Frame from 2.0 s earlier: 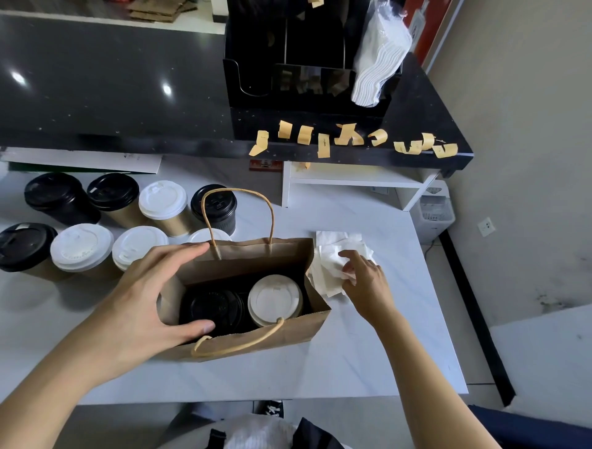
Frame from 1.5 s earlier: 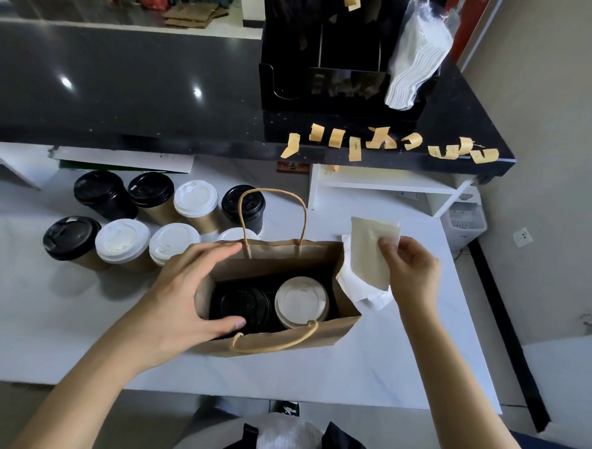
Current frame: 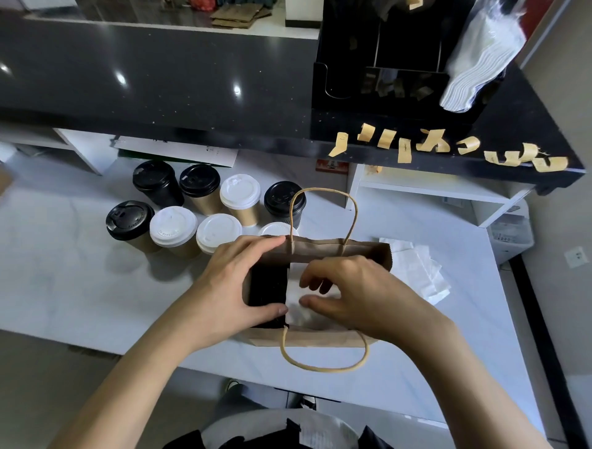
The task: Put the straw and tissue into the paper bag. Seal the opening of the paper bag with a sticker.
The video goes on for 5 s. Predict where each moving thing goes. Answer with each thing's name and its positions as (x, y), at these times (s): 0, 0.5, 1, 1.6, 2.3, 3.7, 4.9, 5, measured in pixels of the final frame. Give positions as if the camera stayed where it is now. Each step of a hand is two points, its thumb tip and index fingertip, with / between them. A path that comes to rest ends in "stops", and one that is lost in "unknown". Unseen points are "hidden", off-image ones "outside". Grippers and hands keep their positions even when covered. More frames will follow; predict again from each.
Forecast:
brown paper bag with handles: (314, 292) (320, 298) (319, 299) (314, 307) (315, 312) (286, 309) (261, 295) (260, 296)
white paper tissue: (310, 296) (324, 291) (324, 291) (324, 291) (324, 291) hidden hidden hidden
left hand: (284, 309)/(285, 239) (257, 283)/(264, 253) (218, 316)/(254, 289) (254, 317)/(253, 322) (267, 305)/(268, 245) (303, 283)/(299, 279) (277, 265)/(272, 266) (277, 265)/(273, 266)
right hand: (300, 298)/(302, 286) (405, 271)/(402, 271) (422, 288)/(391, 291) (361, 333)/(360, 319) (373, 325)/(377, 325) (331, 289)/(336, 283) (332, 142)/(321, 146) (331, 134)/(320, 139)

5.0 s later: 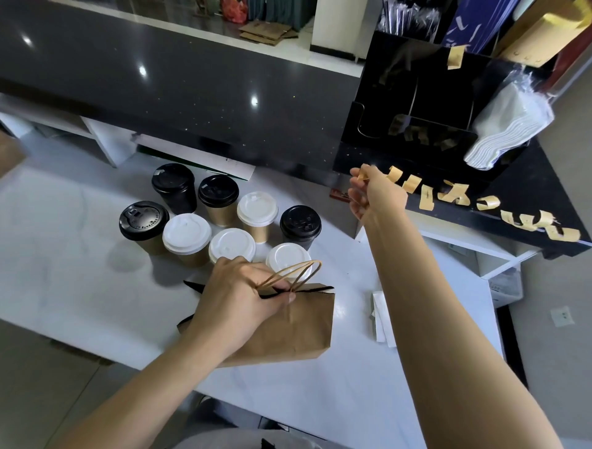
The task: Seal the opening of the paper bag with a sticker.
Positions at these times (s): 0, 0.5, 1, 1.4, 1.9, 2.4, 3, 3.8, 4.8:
brown paper bag with handles: (277, 326) (277, 327) (274, 334) (272, 335) (273, 338) stops
tan sticker strip: (364, 174) (345, 235) (328, 302) (324, 307) (322, 305) (326, 319) (327, 317) (331, 319) (331, 329)
left hand: (295, 295)/(292, 296) (295, 295)/(297, 299) (309, 302)/(293, 304) (307, 306)/(293, 309) (308, 304)/(317, 300) (305, 299)/(308, 322) (309, 298)/(304, 306) (326, 311)/(315, 320) (302, 315)/(300, 302)
right hand: (360, 171)/(349, 173) (346, 228)/(331, 250) (326, 289)/(311, 318) (324, 293)/(310, 321) (320, 297)/(312, 329) (321, 297)/(308, 326) (323, 311)/(311, 337) (320, 319)/(349, 323) (315, 315)/(315, 301)

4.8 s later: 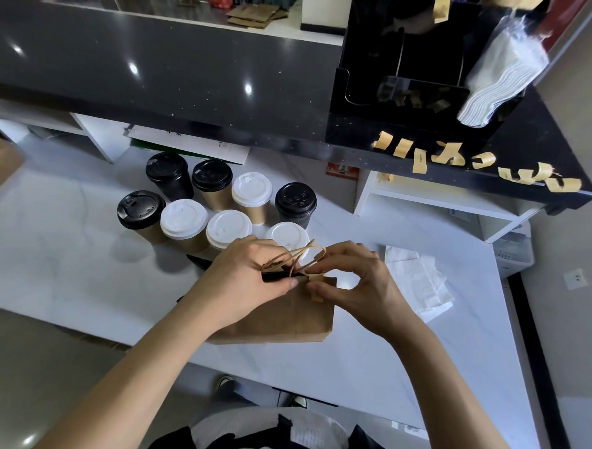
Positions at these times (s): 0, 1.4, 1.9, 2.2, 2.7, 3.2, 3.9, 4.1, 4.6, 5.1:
brown paper bag with handles: (270, 310) (265, 305) (280, 305) (285, 304) (288, 302) (295, 297) (302, 295) (302, 296) (289, 305) (303, 296)
tan sticker strip: (316, 285) (334, 272) stops
tan sticker strip: (383, 141) (383, 141) (383, 141) (383, 141) (383, 141) (381, 135) (352, 122) (336, 154) (276, 257) (253, 277)
left hand: (297, 284)/(293, 271) (210, 305)/(219, 259) (227, 299)/(233, 285) (232, 297)/(231, 292) (238, 297)/(240, 288) (243, 293)/(246, 283) (251, 290)/(255, 277) (251, 291)/(254, 279) (257, 296)/(260, 284) (244, 295)/(250, 265)
right hand: (311, 283)/(310, 270) (342, 265)/(330, 256) (347, 252)/(332, 257) (348, 243)/(335, 255) (391, 147)/(393, 144) (385, 139)/(386, 140) (353, 136)/(357, 138) (344, 175)/(350, 170) (311, 293)/(296, 277) (277, 293)/(260, 290)

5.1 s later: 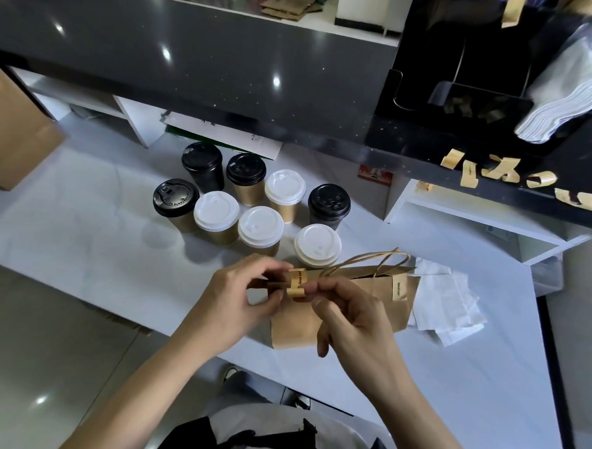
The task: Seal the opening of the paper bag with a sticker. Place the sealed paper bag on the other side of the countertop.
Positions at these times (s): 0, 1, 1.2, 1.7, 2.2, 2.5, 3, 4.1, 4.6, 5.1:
brown paper bag with handles: (338, 304) (340, 304) (340, 304) (340, 304) (342, 305) (341, 305) (343, 304) (342, 311) (338, 312) (317, 298)
tan sticker strip: (400, 287) (400, 287) (400, 287) (400, 287) (400, 287) (400, 287) (400, 287) (400, 287) (409, 299) (385, 280)
tan sticker strip: (297, 282) (281, 291) (281, 294) (284, 295) (285, 295) (286, 295) (287, 297) (286, 294) (284, 294) (253, 259)
left hand: (278, 297)/(287, 267) (274, 297)/(286, 279) (274, 297)/(288, 281) (272, 296)/(286, 279) (272, 293)/(288, 282) (271, 292)/(287, 281) (287, 285)/(287, 285) (296, 329)/(279, 259) (297, 353)/(276, 291) (250, 323)/(239, 300)
right hand: (317, 301)/(300, 295) (296, 296)/(285, 294) (294, 289)/(286, 303) (280, 305)/(294, 319) (288, 299)/(291, 307) (290, 296)/(290, 306) (291, 296)/(307, 320) (438, 301)/(438, 289) (393, 323)/(399, 293) (371, 327)/(371, 296)

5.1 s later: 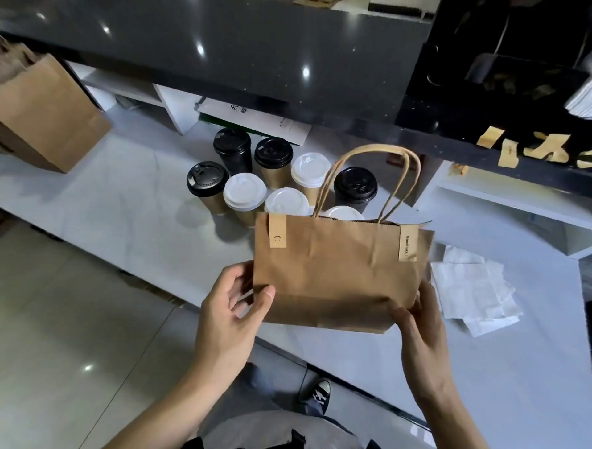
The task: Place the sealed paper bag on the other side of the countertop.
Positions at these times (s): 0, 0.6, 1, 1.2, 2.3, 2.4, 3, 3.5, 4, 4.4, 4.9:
brown paper bag with handles: (339, 272) (194, 241) outside outside outside outside outside outside outside outside outside
tan sticker strip: (408, 243) (252, 170) (32, 145) outside outside outside outside outside outside outside outside
tan sticker strip: (278, 231) (117, 183) outside outside outside outside outside outside outside outside outside
left hand: (274, 292)/(263, 270) (159, 291)/(108, 233) outside outside outside outside outside outside outside outside outside
right hand: (393, 304)/(394, 276) (248, 266)/(277, 218) (68, 249)/(94, 183) outside/(1, 191) outside outside outside outside outside outside outside

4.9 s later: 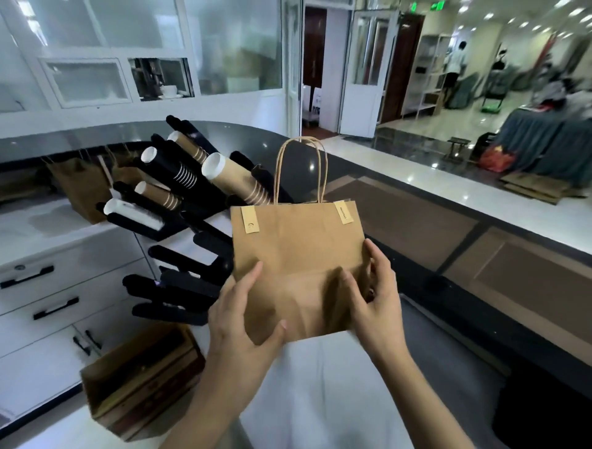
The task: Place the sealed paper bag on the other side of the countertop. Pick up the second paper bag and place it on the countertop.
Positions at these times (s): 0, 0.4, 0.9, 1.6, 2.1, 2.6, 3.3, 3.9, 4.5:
brown paper bag with handles: (299, 269) (318, 207) (340, 176) (340, 171) (343, 163) (342, 160) (344, 164) (344, 164) hidden
tan sticker strip: (343, 212) (364, 167) (383, 142) (376, 140) (372, 134) (369, 131) (371, 132) (371, 132) hidden
tan sticker strip: (250, 219) (290, 165) (325, 147) (333, 151) (337, 146) (338, 143) (337, 142) (337, 142) hidden
left hand: (288, 323)/(265, 263) (315, 260)/(304, 207) (338, 225)/(332, 181) (343, 215)/(340, 179) (348, 211)/(343, 178) (350, 208)/(347, 178) (366, 219)/(368, 192) (410, 277)/(423, 247) (558, 421)/outside
right hand: (345, 270)/(370, 238) (366, 206)/(379, 191) (388, 172)/(395, 171) (377, 166)/(384, 164) (364, 173)/(373, 167) (363, 172)/(373, 167) (391, 198)/(404, 189) (456, 299)/(474, 283) outside

